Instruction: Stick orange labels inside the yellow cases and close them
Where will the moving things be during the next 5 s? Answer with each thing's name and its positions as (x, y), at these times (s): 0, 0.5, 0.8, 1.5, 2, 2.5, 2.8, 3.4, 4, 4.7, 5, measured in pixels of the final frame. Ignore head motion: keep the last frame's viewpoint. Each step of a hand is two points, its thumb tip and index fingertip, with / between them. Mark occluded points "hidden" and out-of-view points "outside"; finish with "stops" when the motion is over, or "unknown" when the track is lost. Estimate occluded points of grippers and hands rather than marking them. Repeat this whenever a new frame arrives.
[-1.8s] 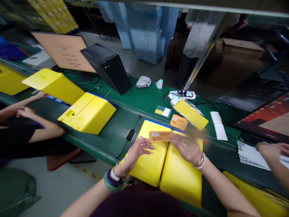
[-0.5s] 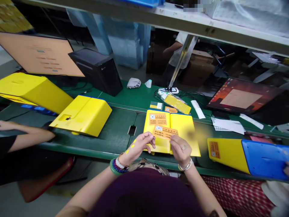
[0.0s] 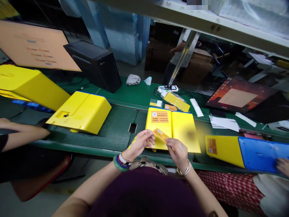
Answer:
orange label with QR code: (161, 136) (149, 130) (144, 131) (164, 122) (158, 137) (161, 139) (159, 139) (160, 133) (159, 135) stops
white backing paper: hidden hidden hidden (122, 130) (112, 134) stops
left hand: (154, 133)/(152, 137) (159, 140)/(159, 142) (153, 140)/(154, 141) (113, 136)/(113, 139) (130, 131)/(135, 130) (157, 133)/(157, 132) (154, 135)/(150, 130) (152, 130)/(151, 132) (151, 132)/(150, 134) stops
right hand: (168, 145)/(165, 144) (161, 139)/(159, 139) (155, 139)/(154, 138) (172, 124)/(173, 124) (169, 138)/(166, 139) (179, 133)/(179, 129) (169, 141)/(170, 143) (170, 132)/(170, 136) (169, 135)/(169, 137) stops

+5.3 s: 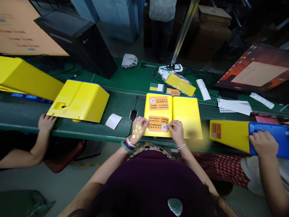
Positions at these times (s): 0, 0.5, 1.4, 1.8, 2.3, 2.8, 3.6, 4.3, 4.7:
orange label with QR code: (159, 103) (159, 103) (138, 116) (129, 118) (124, 122) (132, 112) (138, 132) (189, 123) (191, 124)
left hand: (148, 121)/(148, 124) (157, 128)/(157, 120) (136, 120)/(137, 122) (133, 124)/(134, 127) (130, 131)/(131, 135) (105, 127)/(104, 130) (128, 125)/(134, 122) (178, 120)/(173, 114) (183, 121)/(181, 124)
right hand: (168, 124)/(168, 127) (173, 122)/(171, 121) (140, 121)/(139, 113) (134, 126)/(133, 125) (131, 130)/(130, 132) (137, 111)/(139, 113) (148, 131)/(146, 130) (203, 126)/(202, 128) (204, 124)/(202, 126)

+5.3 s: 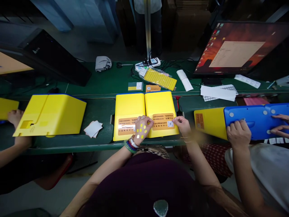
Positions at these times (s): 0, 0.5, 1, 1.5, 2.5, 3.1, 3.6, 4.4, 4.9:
left hand: (152, 121)/(151, 124) (152, 123)/(151, 125) (152, 123)/(152, 125) (153, 123)/(152, 125) (151, 123)/(150, 123) (159, 146)/(164, 131) (138, 135)/(136, 121) (137, 136)/(138, 123) (137, 135)/(138, 123)
right hand: (172, 120)/(174, 122) (172, 120)/(174, 123) (172, 121)/(174, 123) (172, 120)/(174, 123) (176, 120)/(179, 120) (165, 125)/(166, 117) (156, 130)/(159, 117) (154, 137)/(157, 123) (162, 131)/(169, 120)

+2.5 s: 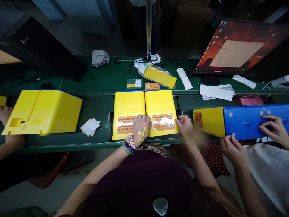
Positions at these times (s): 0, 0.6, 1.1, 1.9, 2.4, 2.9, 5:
left hand: (152, 122)/(150, 122) (159, 145)/(165, 131) (138, 134)/(136, 120) (137, 135)/(138, 122) (137, 134)/(138, 122) (109, 131)/(107, 125) (112, 106)/(115, 101)
right hand: (176, 119)/(179, 119) (166, 124)/(167, 116) (156, 129)/(159, 116) (155, 136)/(158, 122) (162, 130)/(169, 119) (228, 123)/(218, 112) (189, 116)/(186, 113)

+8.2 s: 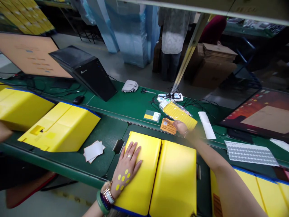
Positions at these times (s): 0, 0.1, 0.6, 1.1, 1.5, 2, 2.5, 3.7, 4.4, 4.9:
orange label with QR code: (168, 126) (170, 122) (139, 184) (99, 187) (100, 203) (84, 200) (82, 188) (78, 190) (117, 166) (119, 184)
orange label with QR code: (168, 126) (169, 121) (146, 173) (142, 188) (139, 190) stops
white backing paper: hidden hidden hidden hidden hidden hidden hidden hidden (110, 158) (82, 158)
left hand: (140, 160)/(141, 147) (139, 160)/(141, 148) (125, 174)/(129, 176) (88, 182)/(89, 187) (85, 196)/(90, 197) (80, 213)/(90, 204) (87, 205)/(93, 202) (80, 206)/(84, 206) (80, 172)/(81, 173) (76, 165)/(84, 160)
right hand: (174, 121)/(172, 123) (175, 118)/(174, 121) (156, 197)/(152, 200) outside outside (95, 214)/(89, 204) (88, 207)/(94, 199) (85, 200)/(90, 198) (129, 168)/(134, 166) (123, 197)/(125, 195)

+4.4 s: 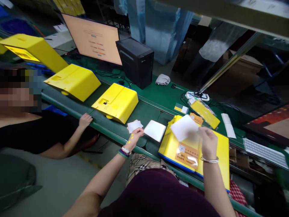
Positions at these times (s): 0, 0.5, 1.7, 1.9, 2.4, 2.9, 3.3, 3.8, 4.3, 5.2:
orange label with QR code: (185, 128) (202, 133) (193, 128) (190, 127) stops
orange label with QR code: (187, 156) (187, 156) (187, 156) (187, 156) (187, 156) (187, 156) (187, 156) (187, 156) (176, 153) (179, 141)
white backing paper: (155, 130) (135, 126) stops
left hand: (145, 132)/(144, 133) (144, 126)/(144, 126) (185, 123)/(182, 124) (183, 122)/(181, 124) (182, 122)/(180, 124) (182, 122)/(180, 124) (181, 122)/(180, 125) (179, 128)/(178, 129) (174, 152)/(169, 155) (183, 152)/(182, 154)
right hand: (200, 129)/(200, 130) (208, 139)/(206, 139) (203, 132)/(202, 134) (200, 131)/(199, 133) (200, 131)/(198, 133) (199, 131)/(197, 133) (200, 131)/(197, 133) (203, 141)/(200, 140) (181, 161)/(176, 152) (185, 153)/(182, 152)

